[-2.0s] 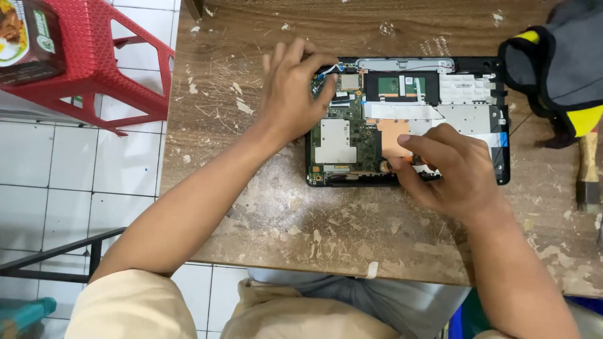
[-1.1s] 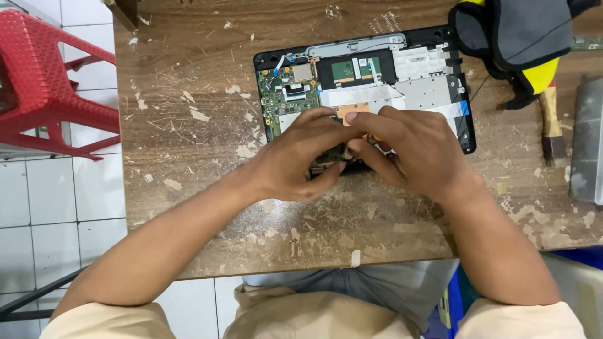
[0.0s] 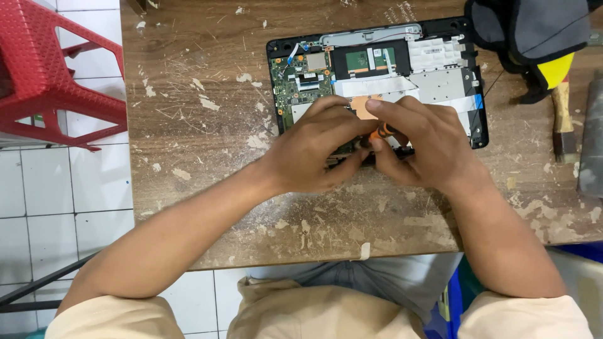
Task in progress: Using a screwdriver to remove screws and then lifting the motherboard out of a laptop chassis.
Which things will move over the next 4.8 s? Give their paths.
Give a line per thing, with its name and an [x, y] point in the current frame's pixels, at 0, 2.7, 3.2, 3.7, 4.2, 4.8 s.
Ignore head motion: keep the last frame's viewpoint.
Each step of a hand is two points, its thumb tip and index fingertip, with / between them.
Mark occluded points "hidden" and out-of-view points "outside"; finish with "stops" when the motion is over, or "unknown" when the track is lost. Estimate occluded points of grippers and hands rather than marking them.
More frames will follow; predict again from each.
left hand: [364, 151]/[378, 133] [365, 151]/[373, 131] [365, 152]/[375, 133] [372, 154]/[372, 135] [367, 152]/[368, 127] [370, 154]/[365, 135]

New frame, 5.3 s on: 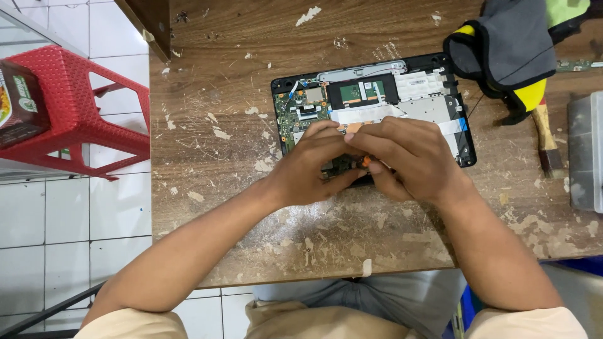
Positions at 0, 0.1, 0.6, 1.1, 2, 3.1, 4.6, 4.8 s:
orange and black screwdriver: [366, 161] [368, 161] [381, 158] [417, 129] [383, 142] [371, 118] [319, 166] [318, 166]
left hand: [360, 173]/[364, 157] [361, 172]/[361, 155] [342, 147]/[359, 140] [357, 171]/[356, 164] [357, 167]/[344, 168] [344, 156]/[343, 158] [370, 250]/[371, 203] [370, 250]/[372, 203]
right hand: [369, 156]/[343, 138] [359, 148]/[346, 136] [365, 153]/[357, 142] [445, 88]/[445, 78] [394, 108]/[390, 102] [358, 118]/[388, 81] [319, 168]/[322, 141] [318, 170]/[321, 141]

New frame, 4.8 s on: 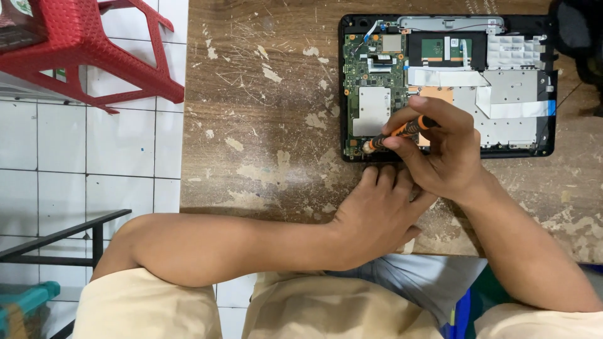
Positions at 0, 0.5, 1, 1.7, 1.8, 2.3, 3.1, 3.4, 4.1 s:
orange and black screwdriver: [399, 133] [391, 144] [384, 145] [372, 145] [370, 149] [381, 148] [388, 141] [391, 129] [399, 128]
left hand: [414, 230]/[431, 182] [416, 208]/[430, 192] [431, 164]/[429, 167] [438, 148]/[413, 156] [440, 147]/[417, 154] [419, 145]/[443, 134] [409, 151]/[410, 132] [422, 137]/[415, 134] [418, 139]/[414, 126]
right hand: [392, 137]/[417, 103] [366, 158]/[389, 142] [394, 138]/[386, 145] [387, 149]/[374, 146] [389, 150]/[377, 150] [378, 151]/[370, 135] [381, 161]/[364, 155] [377, 150]/[373, 148] [387, 148]/[371, 146]

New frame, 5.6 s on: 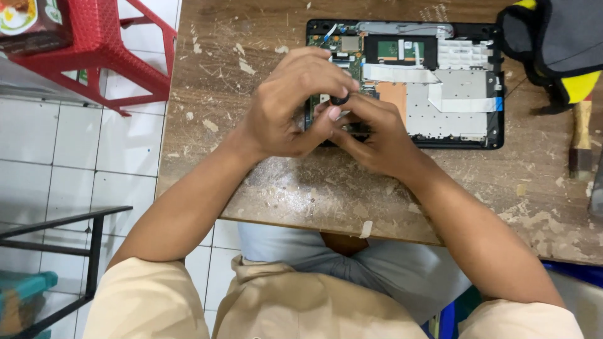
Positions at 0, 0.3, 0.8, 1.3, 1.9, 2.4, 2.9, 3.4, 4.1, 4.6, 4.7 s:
orange and black screwdriver: [335, 102] [334, 111] [325, 120] [330, 118] [328, 114] [329, 111] [329, 114] [333, 110] [333, 120] stops
left hand: [338, 106]/[345, 99] [348, 108]/[342, 105] [351, 112]/[341, 112] [348, 112]/[346, 108] [352, 111]/[342, 104] [353, 110]/[342, 107] [351, 110]/[345, 106] [351, 111]/[341, 106] [343, 113]/[348, 113] [354, 116]/[346, 113] [353, 115]/[342, 110]

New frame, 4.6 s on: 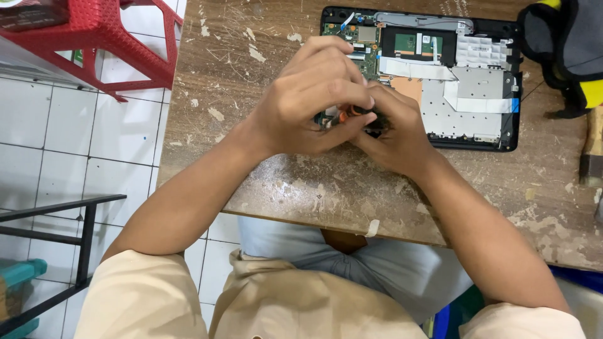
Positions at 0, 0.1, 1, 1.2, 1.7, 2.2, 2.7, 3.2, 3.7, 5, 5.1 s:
orange and black screwdriver: [347, 113] [348, 111] [355, 108] [356, 107] [355, 107] [416, 60] [443, 54] [414, 69] [397, 86] [308, 9] [303, 4]
left hand: [376, 110]/[370, 106] [376, 108]/[366, 102] [377, 115]/[376, 96] [373, 106]/[373, 101] [375, 112]/[372, 101] [368, 102]/[355, 91] [374, 108]/[348, 116] [383, 126]/[345, 116] [376, 115]/[377, 79] [322, 40]/[312, 30] [313, 41]/[309, 28]
right hand: [344, 119]/[346, 109] [345, 117]/[342, 110] [352, 118]/[338, 106] [342, 126]/[340, 112] [339, 124]/[335, 105] [398, 73]/[405, 59] [419, 61]/[434, 58] [391, 78]/[411, 72] [375, 97]/[384, 87] [396, 113]/[405, 63] [396, 111]/[404, 62]

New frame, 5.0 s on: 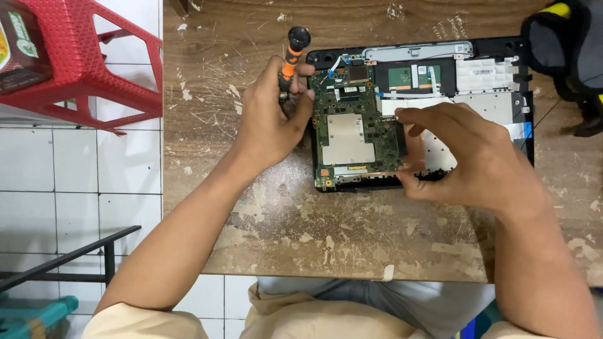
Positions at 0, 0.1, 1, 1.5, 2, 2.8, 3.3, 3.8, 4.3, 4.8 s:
orange and black screwdriver: [289, 68] [284, 64] [267, 95] [356, 181] [377, 185] [324, 111] [365, 168] [428, 176] [402, 181] [392, 127]
green motherboard: [352, 127] [351, 126] [371, 138] [448, 120] [468, 138] [411, 174] [436, 190] [425, 186] [409, 183] [405, 181]
open black laptop chassis: [420, 113] [420, 113] [420, 113] [420, 113] [415, 107] [388, 58] [393, 57] stops
wooden paintbrush with red tip: outside outside outside outside outside outside outside [601, 155] [587, 155] [527, 132]
left hand: [309, 94]/[297, 91] [300, 96]/[293, 91] [317, 118]/[296, 110] [355, 236]/[342, 175] [380, 192]/[387, 164] [327, 110]/[326, 108] [391, 188]/[373, 158] [426, 233]/[402, 165] [384, 233]/[390, 163] [390, 136]/[367, 129]
right hand: [398, 167]/[402, 117] [398, 166]/[401, 116] [413, 127]/[422, 105] [499, 96]/[472, 75] [518, 109]/[494, 92] [435, 169]/[421, 149] [463, 158]/[478, 145] unknown

